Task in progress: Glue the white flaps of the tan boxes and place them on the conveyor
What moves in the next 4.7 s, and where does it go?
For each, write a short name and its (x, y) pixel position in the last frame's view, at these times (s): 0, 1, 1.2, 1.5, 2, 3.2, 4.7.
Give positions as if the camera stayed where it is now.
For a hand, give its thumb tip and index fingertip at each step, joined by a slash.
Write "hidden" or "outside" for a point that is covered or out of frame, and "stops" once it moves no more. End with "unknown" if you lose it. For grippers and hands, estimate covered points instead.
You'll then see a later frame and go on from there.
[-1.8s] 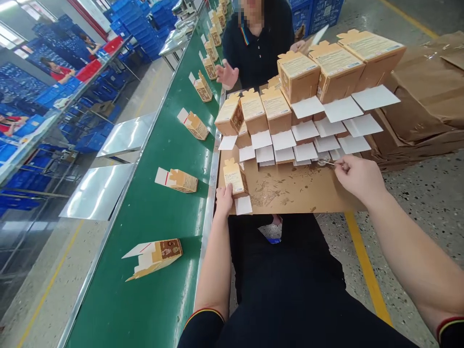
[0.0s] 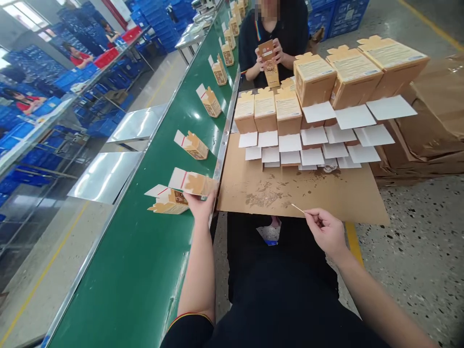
thin wooden glue stick: (300, 210) (324, 209) (345, 205) (347, 172) (334, 168) (284, 215) (319, 208)
tan box with white flaps: (197, 184) (194, 162) stops
tan box with white flaps: (245, 112) (244, 120) (235, 168) (242, 189) (245, 189) (252, 198) (199, 127)
left hand: (217, 189)/(194, 184) (241, 153)/(243, 151) (230, 208)/(232, 206) (237, 228)/(244, 219) (243, 193)/(241, 189) (262, 208)/(244, 198) (233, 149)/(222, 147)
right hand: (303, 213)/(301, 217) (329, 212)/(326, 215) (349, 210)/(346, 213) (352, 180)/(349, 181) (341, 169)/(335, 173) (291, 220)/(287, 225) (325, 213)/(320, 215)

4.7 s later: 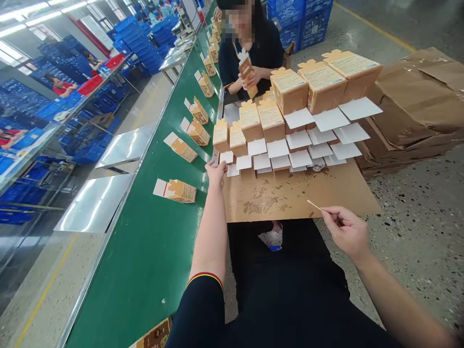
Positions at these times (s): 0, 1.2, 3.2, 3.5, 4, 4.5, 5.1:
thin wooden glue stick: (315, 206) (328, 166) (292, 211) (299, 208) (327, 172) (326, 165) (268, 208)
tan box with white flaps: (221, 135) (229, 188) (179, 201) (196, 150) stops
tan box with white flaps: hidden hidden (222, 134) (222, 134) (231, 174) (229, 188) (235, 190)
left hand: (226, 159)/(214, 159) (228, 197)/(226, 190) (200, 201)/(169, 204) (223, 163)/(222, 169) (236, 202)/(232, 210) (229, 188)/(224, 185) (243, 194)/(228, 193)
right hand: (322, 210)/(318, 213) (332, 171)/(328, 173) (297, 215)/(297, 220) (303, 210)/(303, 216) (330, 177)/(330, 182) (327, 167)/(330, 172) (272, 210)/(269, 216)

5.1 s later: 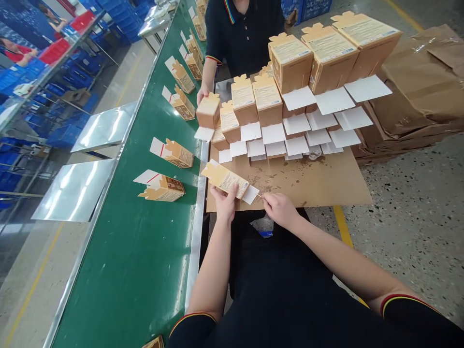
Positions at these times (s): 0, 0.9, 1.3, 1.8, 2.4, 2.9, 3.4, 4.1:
thin wooden glue stick: (260, 197) (280, 203) (283, 199) (309, 193) (311, 195) (322, 157) (323, 159) (263, 196)
tan box with white flaps: (226, 179) (241, 185) (160, 205) (161, 192) stops
tan box with white flaps: (208, 110) (208, 110) (208, 110) (208, 110) (213, 116) (224, 173) (227, 185) (228, 181)
left hand: (236, 182)/(220, 181) (255, 194)/(237, 184) (184, 197)/(160, 199) (181, 203)/(172, 204) (216, 146)/(210, 148) (225, 208)/(214, 198) (226, 190)/(228, 191) (240, 190)/(227, 183)
right hand: (265, 199)/(262, 205) (286, 207)/(282, 212) (289, 202)/(287, 206) (313, 196)/(311, 199) (317, 200)/(313, 203) (327, 163)/(325, 166) (329, 165)/(327, 166) (267, 199)/(264, 204)

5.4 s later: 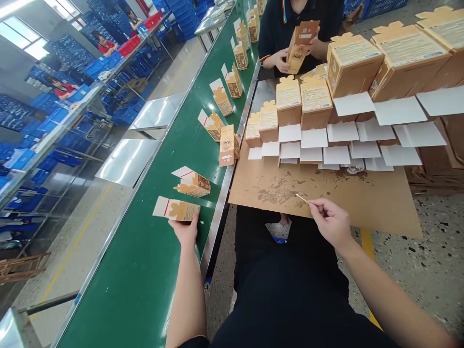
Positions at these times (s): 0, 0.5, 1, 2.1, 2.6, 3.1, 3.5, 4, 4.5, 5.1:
thin wooden glue stick: (304, 200) (332, 199) (354, 206) (338, 191) (279, 195) (297, 204) (310, 206) (337, 200) (340, 196) (359, 172)
tan box with white flaps: (181, 210) (243, 86) stops
tan box with white flaps: (228, 145) (227, 145) (237, 169) (242, 172) (254, 176) (268, 180) (234, 181) (228, 124) stops
tan box with white flaps: hidden (252, 116) (252, 116) (252, 116) (252, 116) (252, 116) (252, 116) (252, 116) (252, 116) (248, 152)
left hand: (200, 208)/(175, 210) (231, 178)/(223, 166) (222, 191)/(211, 184) (235, 183)/(234, 175) (255, 184)/(242, 173) (268, 195)/(254, 182) (241, 192)/(221, 183) (195, 194)/(174, 195) (251, 143)/(247, 150) (249, 185)/(243, 192)
right hand: (308, 202)/(306, 207) (338, 205)/(334, 207) (359, 211)/(353, 212) (345, 197)/(339, 198) (282, 197)/(279, 203) (303, 209)/(298, 214) (315, 211)/(311, 215) (342, 205)/(337, 209) (345, 202)/(341, 204) (365, 178)/(361, 182)

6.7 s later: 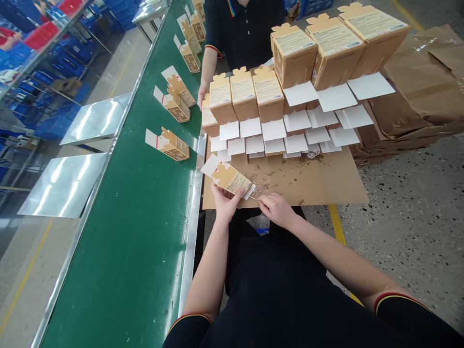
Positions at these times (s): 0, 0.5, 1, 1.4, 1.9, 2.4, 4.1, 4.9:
thin wooden glue stick: (254, 199) (276, 202) (294, 185) (295, 181) (319, 159) (315, 152) (271, 213) (275, 203)
tan box with white flaps: (231, 179) (239, 182) (161, 199) (156, 182) stops
tan box with white flaps: (210, 116) (210, 116) (210, 116) (210, 116) (209, 150) (217, 170) (236, 192) hidden
left hand: (244, 189)/(224, 180) (250, 193)/(231, 185) (175, 203)/(142, 207) (203, 155)/(194, 158) (224, 191)/(210, 183) (215, 168)/(212, 165) (250, 202)/(232, 192) unknown
right hand: (260, 200)/(259, 207) (284, 205)/(281, 210) (299, 188)/(297, 193) (300, 185)/(298, 190) (323, 163)/(322, 169) (322, 156)/(320, 158) (279, 215)/(274, 220) (284, 207)/(280, 212)

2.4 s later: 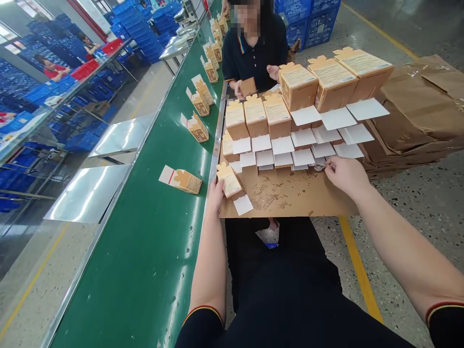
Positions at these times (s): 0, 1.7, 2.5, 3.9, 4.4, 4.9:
thin wooden glue stick: (322, 165) (281, 224) (285, 214) (326, 166) (293, 195) (276, 212)
tan box with white flaps: (229, 181) (247, 201) hidden (188, 173) stops
tan box with white flaps: hidden (225, 137) (225, 137) (230, 186) (238, 197) (242, 191)
left hand: (226, 179)/(222, 177) (259, 213)/(242, 202) unknown
right hand: (329, 169)/(327, 171) (289, 227)/(284, 231) (293, 218)/(290, 223) (331, 172)/(330, 172) (297, 197)/(297, 202) (281, 214)/(276, 219)

